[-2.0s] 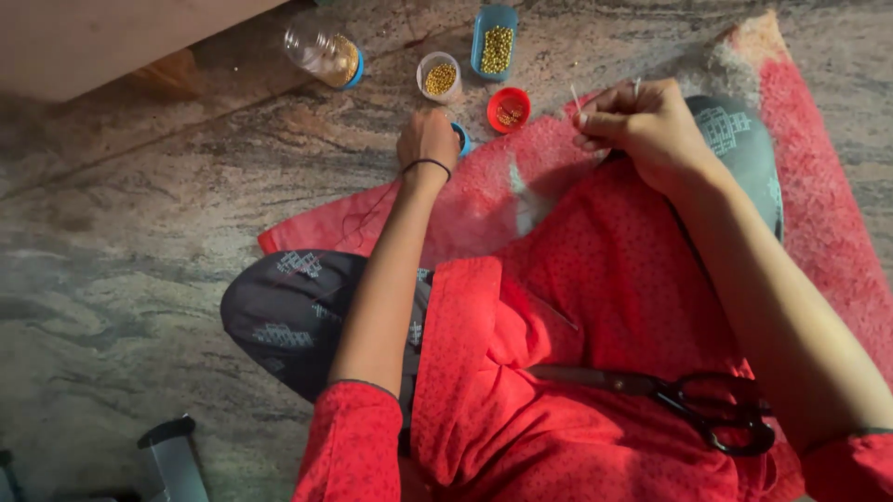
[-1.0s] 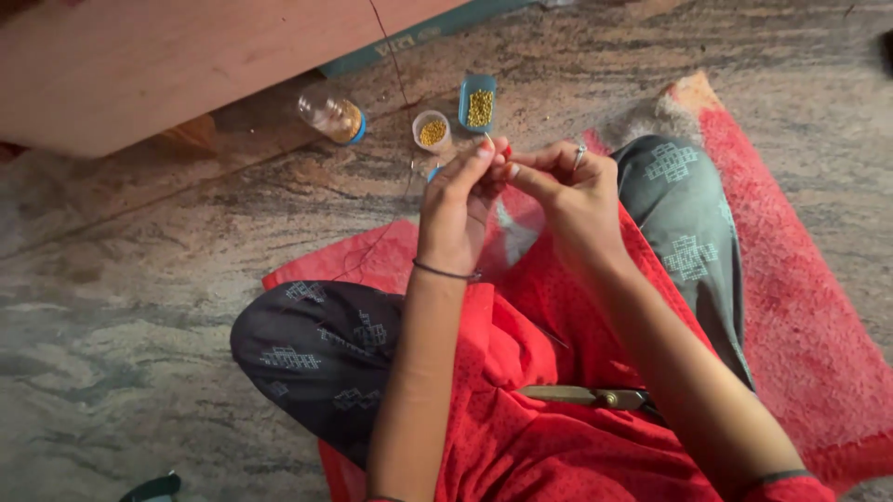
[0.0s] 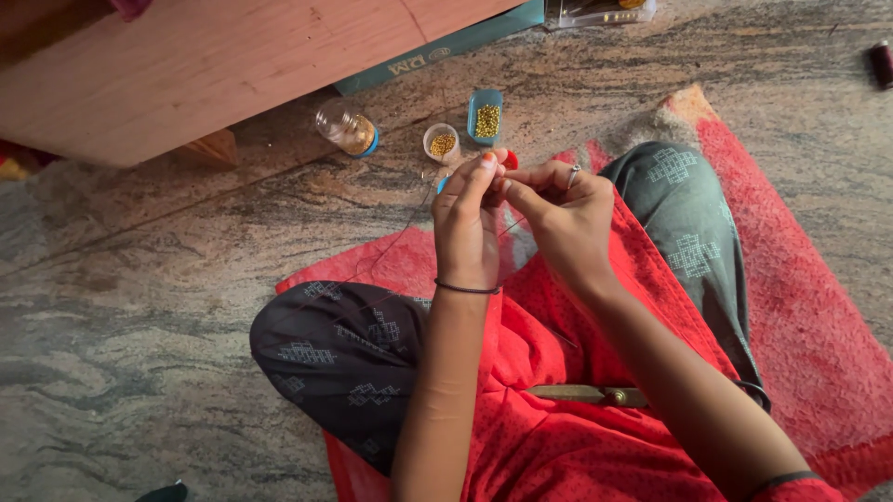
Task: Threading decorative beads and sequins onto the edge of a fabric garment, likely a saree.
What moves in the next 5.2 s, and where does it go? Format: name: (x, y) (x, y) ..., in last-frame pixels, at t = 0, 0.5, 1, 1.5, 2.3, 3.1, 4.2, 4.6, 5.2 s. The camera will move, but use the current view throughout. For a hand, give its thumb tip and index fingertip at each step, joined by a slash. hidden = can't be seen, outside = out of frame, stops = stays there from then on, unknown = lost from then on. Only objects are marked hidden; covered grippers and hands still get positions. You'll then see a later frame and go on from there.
sewing needle with dark thread: (500, 169) (499, 159) (500, 179) (520, 193) (567, 180) (550, 189) (551, 195) (548, 199) (547, 202)
left hand: (483, 165)/(494, 157) (488, 169)/(497, 156) (491, 174)/(499, 167) (515, 200)/(511, 188) (529, 204)/(532, 199) (539, 205)/(539, 199) (539, 208)/(540, 206) (536, 213)/(536, 209) (534, 215)/(534, 213)
right hand: (507, 185)/(507, 181) (508, 184)/(507, 179) (507, 180)/(513, 170) (544, 187)/(536, 185) (581, 171)/(579, 172) (565, 178)/(557, 179) (566, 185)/(559, 185) stops

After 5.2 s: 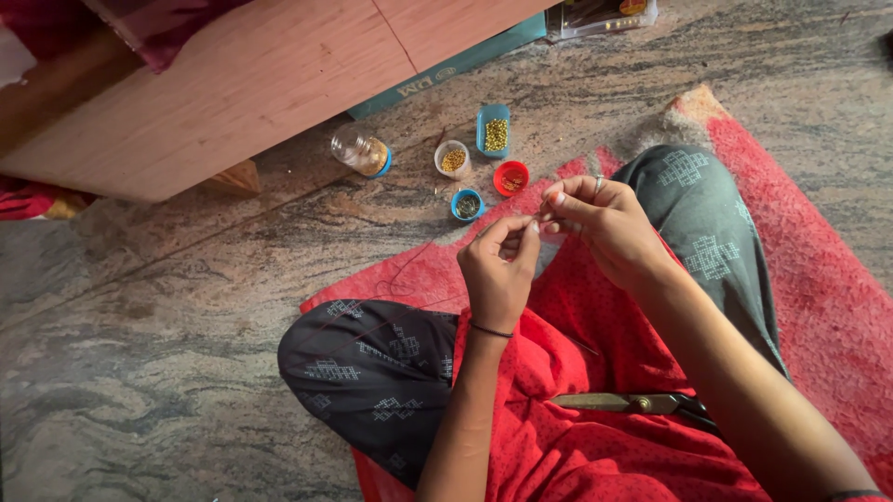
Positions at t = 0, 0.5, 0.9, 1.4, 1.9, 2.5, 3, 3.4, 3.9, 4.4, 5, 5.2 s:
sewing needle with dark thread: (546, 209) (543, 209) (539, 215) (530, 216) (534, 219) (615, 115) (552, 173) (548, 176) (553, 176) (554, 164) (454, 201) (446, 207)
left hand: (533, 223)/(532, 220) (531, 224)/(531, 222) (530, 224)/(530, 221) (529, 222)/(522, 213) (529, 227)/(528, 220) (507, 244)/(507, 244) (456, 170)/(455, 168) (452, 179)/(455, 176) (446, 187)/(448, 185) (429, 184)/(430, 182) (430, 206)/(443, 188) (424, 210)/(438, 191)
right hand: (559, 195)/(552, 196) (557, 195)/(550, 197) (553, 199)/(546, 201) (544, 213)/(535, 209) (546, 213)/(541, 212) (627, 112)/(636, 94) (558, 174)/(556, 170) (551, 177)/(548, 173) (556, 176)/(554, 173) (555, 170)/(554, 165) (474, 214)/(476, 206) (471, 221)/(471, 215)

